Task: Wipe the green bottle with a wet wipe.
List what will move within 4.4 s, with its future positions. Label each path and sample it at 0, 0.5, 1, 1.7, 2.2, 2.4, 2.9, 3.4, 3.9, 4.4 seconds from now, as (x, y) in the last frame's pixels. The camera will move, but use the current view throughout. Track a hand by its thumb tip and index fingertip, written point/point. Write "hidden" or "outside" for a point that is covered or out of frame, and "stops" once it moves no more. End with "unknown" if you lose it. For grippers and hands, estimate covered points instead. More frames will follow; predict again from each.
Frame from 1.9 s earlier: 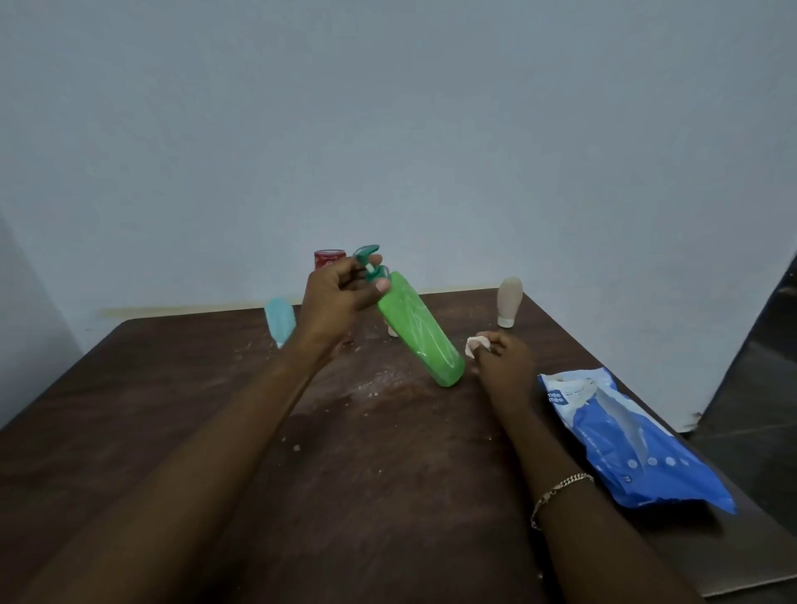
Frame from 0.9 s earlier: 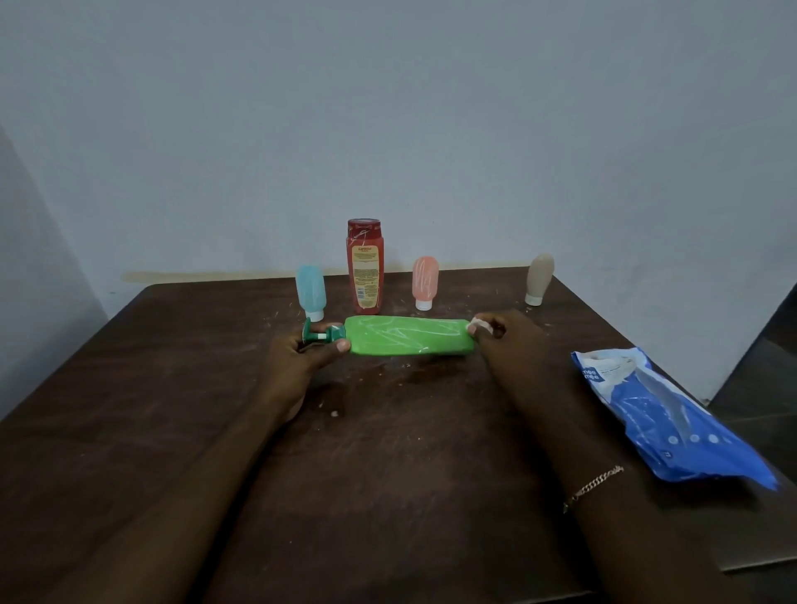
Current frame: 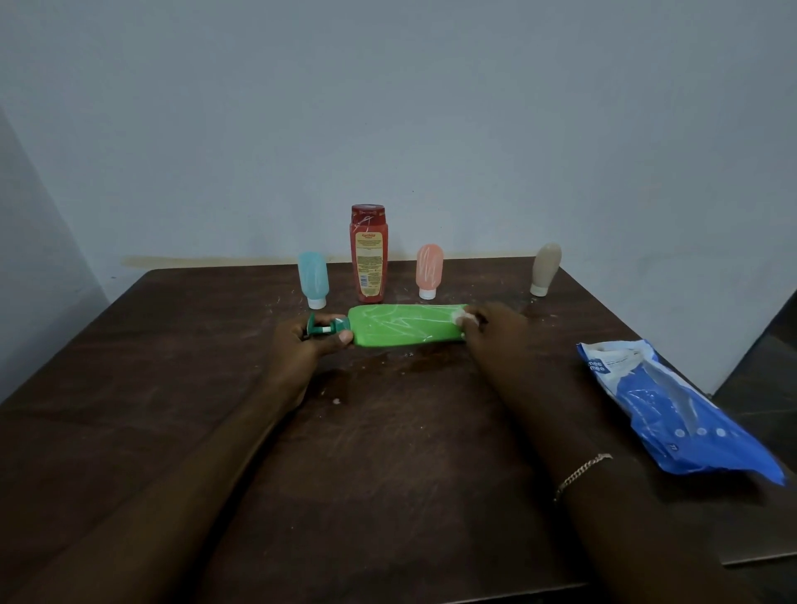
green pump bottle: (403, 324) (398, 325) (402, 325) (404, 324) (403, 324) (400, 318) (400, 319) (396, 315) (437, 327) (421, 322)
white wet wipe: (464, 319) (434, 333) (449, 332) (412, 343) (410, 336) (393, 335) (383, 347) (373, 347) (357, 334) (355, 343)
right hand: (461, 314)/(464, 309) (434, 332)/(432, 325) (446, 332)/(446, 328) (419, 344)/(412, 335) (415, 335)/(412, 324) (398, 339)/(395, 324) (388, 350)/(384, 333) (379, 350)/(371, 332) (368, 337)/(359, 320) (372, 353)/(362, 341)

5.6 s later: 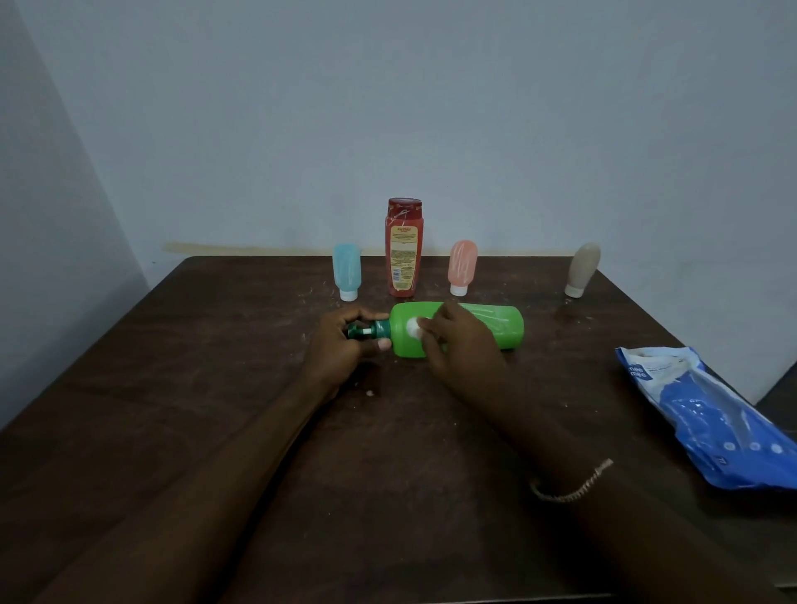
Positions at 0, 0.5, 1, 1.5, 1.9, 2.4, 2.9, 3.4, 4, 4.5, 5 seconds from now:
green pump bottle: (432, 313) (438, 321) (439, 328) (445, 331) stops
white wet wipe: (413, 326) (441, 328) (450, 325) (463, 313) (480, 318) (488, 313) (486, 317) (489, 313) (516, 304) (504, 303) (512, 302)
right hand: (421, 328)/(421, 327) (446, 327)/(447, 330) (457, 326)/(456, 327) (471, 314)/(467, 316) (485, 319)/(485, 321) (494, 315)/(492, 315) (496, 321)/(491, 311) (498, 317)/(493, 312) (531, 306)/(522, 302) (519, 307)/(512, 299) (524, 308)/(519, 307)

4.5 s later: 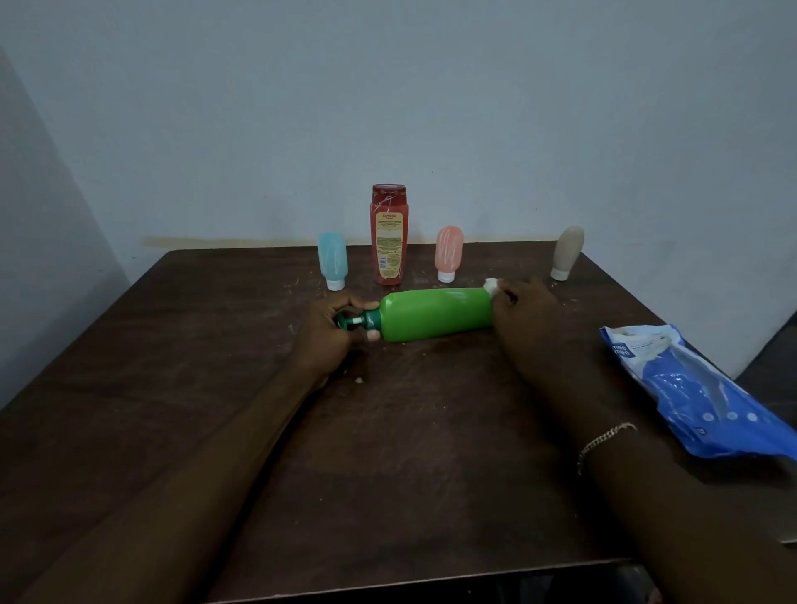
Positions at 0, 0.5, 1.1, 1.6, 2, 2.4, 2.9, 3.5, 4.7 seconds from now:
white wet wipe: (491, 286) (499, 285) (507, 288) (505, 295) (496, 318) (500, 304) (491, 309) (465, 307) (429, 321)
right hand: (505, 289)/(499, 282) (510, 290)/(506, 290) (518, 292)/(516, 286) (514, 299)/(509, 289) (499, 317)/(500, 317) (515, 304)/(508, 290) (497, 306)/(497, 301) (470, 308)/(468, 302) (436, 320)/(435, 314)

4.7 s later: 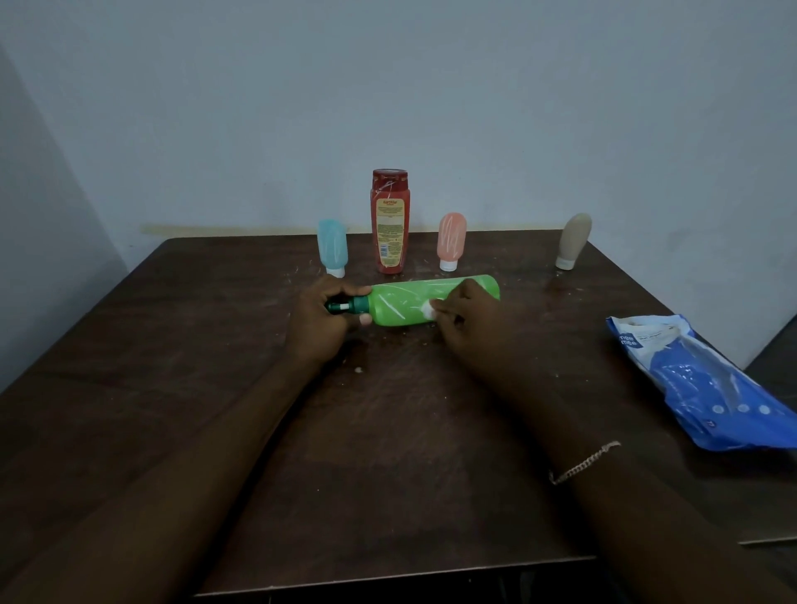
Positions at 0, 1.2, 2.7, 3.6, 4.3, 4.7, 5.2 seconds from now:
green pump bottle: (421, 300) (417, 298) (435, 295) (445, 291) (450, 294) (429, 295) (415, 315)
white wet wipe: (428, 309) (397, 322) (384, 321) (393, 313) (390, 318) (405, 312) (410, 294)
left hand: (368, 320)/(367, 291) (363, 324)/(360, 297) (367, 329)/(366, 292) (392, 338)/(386, 302) stops
right hand: (436, 308)/(435, 301) (402, 322)/(401, 310) (391, 319)/(385, 306) (402, 312)/(398, 300) (398, 319)/(397, 310) (413, 313)/(413, 303) (418, 294)/(416, 283)

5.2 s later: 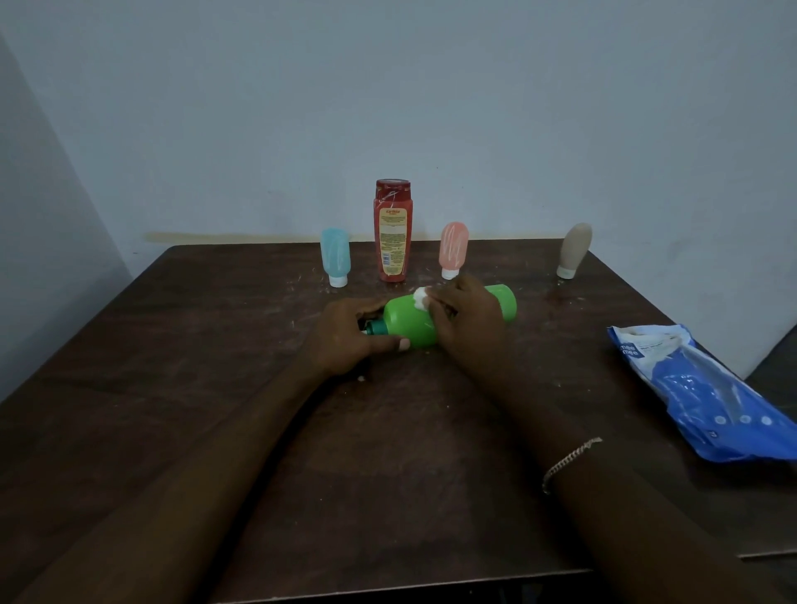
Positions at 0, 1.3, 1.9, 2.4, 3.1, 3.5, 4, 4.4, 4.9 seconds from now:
green pump bottle: (426, 319) (434, 315) (435, 313) (436, 313) (443, 308) (440, 309) (435, 309) (434, 313) (437, 300)
white wet wipe: (421, 298) (444, 320) (456, 313) (498, 299) (511, 290) (500, 291) (452, 302) (441, 302) (420, 311)
right hand: (430, 298)/(427, 287) (449, 318)/(448, 315) (459, 311)/(460, 313) (507, 295)/(507, 300) (516, 287)/(518, 284) (511, 290)/(511, 283) (460, 304)/(459, 297) (450, 305)/(447, 294) (429, 313)/(424, 301)

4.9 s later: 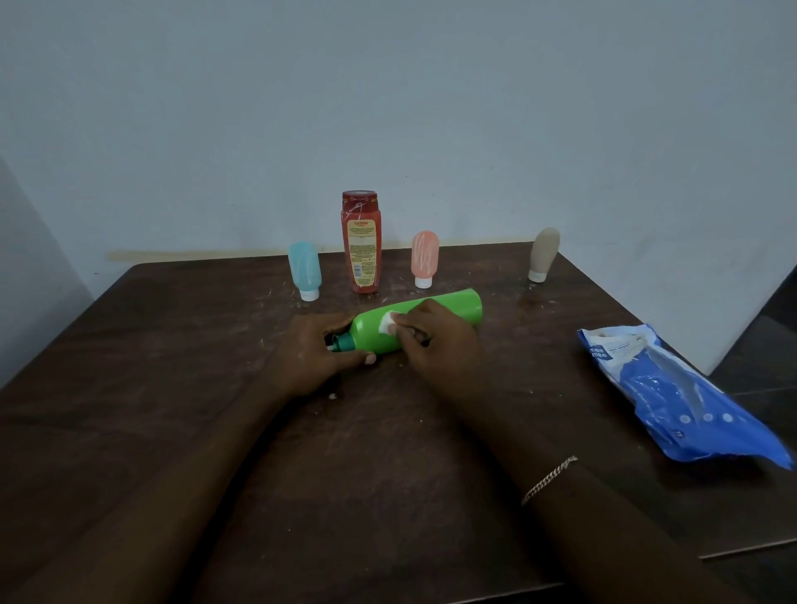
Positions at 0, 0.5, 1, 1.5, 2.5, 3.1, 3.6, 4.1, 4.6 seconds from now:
green pump bottle: (406, 311) (407, 323) (408, 323) (411, 318) (407, 315) (362, 300) (313, 296) (346, 288) (344, 295)
white wet wipe: (389, 324) (427, 311) (435, 308) (470, 298) (463, 291) (439, 311) (386, 327) (362, 265) (378, 296)
left hand: (372, 354)/(368, 312) (373, 356)/(369, 312) (365, 355)/(377, 312) (370, 347)/(374, 301) (367, 345)/(364, 302) (334, 286)/(305, 261) (339, 276)/(298, 244) (370, 304)/(361, 242) (366, 308)/(362, 268)
right hand: (398, 325)/(392, 313) (437, 312)/(435, 301) (450, 307)/(441, 297) (481, 302)/(476, 283) (460, 288)/(462, 282) (438, 309)/(437, 312) (394, 325)/(390, 314) (382, 269)/(375, 249) (393, 300)/(389, 291)

